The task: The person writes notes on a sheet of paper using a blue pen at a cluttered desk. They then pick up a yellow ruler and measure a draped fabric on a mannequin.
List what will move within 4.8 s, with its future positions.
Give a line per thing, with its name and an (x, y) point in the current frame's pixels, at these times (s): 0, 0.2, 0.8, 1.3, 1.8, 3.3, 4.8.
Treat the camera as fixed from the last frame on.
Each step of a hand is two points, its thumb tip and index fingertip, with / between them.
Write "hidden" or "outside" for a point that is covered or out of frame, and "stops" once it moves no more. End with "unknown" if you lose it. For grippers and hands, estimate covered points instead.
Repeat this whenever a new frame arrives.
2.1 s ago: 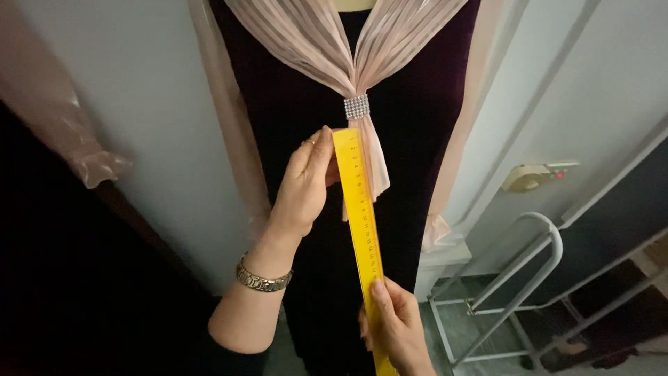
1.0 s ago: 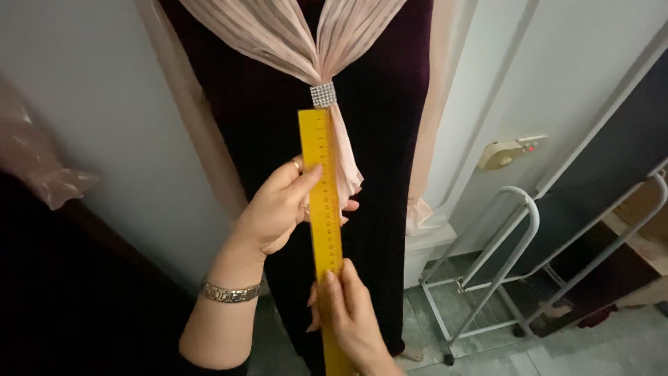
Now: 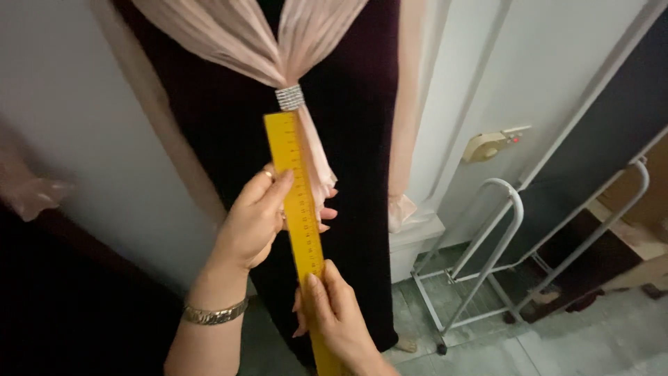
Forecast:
yellow ruler: (303, 235) (304, 234) (339, 247) outside outside outside outside
left hand: (292, 173)/(310, 172) (287, 176)/(305, 174) (242, 203)/(232, 178) (553, 268)/(575, 264) outside outside outside
right hand: (307, 277)/(306, 293) (310, 276)/(311, 290) (364, 291)/(375, 311) outside outside outside outside

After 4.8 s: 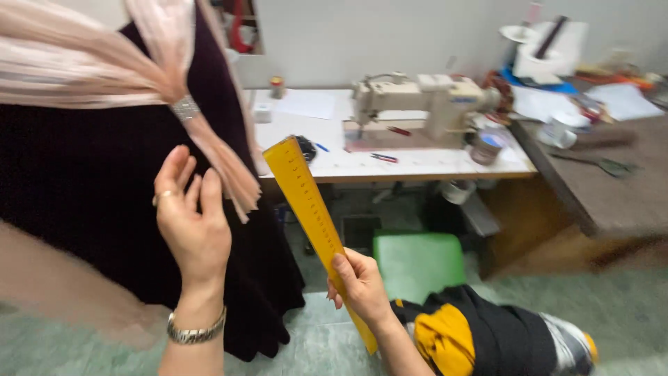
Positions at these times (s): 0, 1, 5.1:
yellow ruler: (320, 238) (263, 191) hidden
left hand: (209, 175)/(183, 152) (209, 139)/(217, 122) unknown
right hand: (336, 256)/(330, 273) (287, 215)/(287, 232) unknown

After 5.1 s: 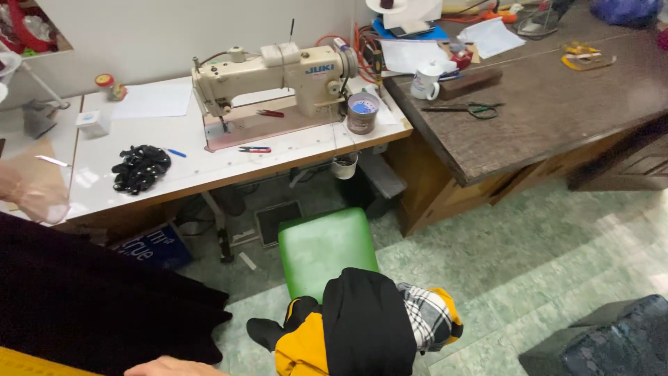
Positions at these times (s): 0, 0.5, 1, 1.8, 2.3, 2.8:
yellow ruler: hidden (92, 340) (318, 273) (367, 160) (360, 190) (415, 174)

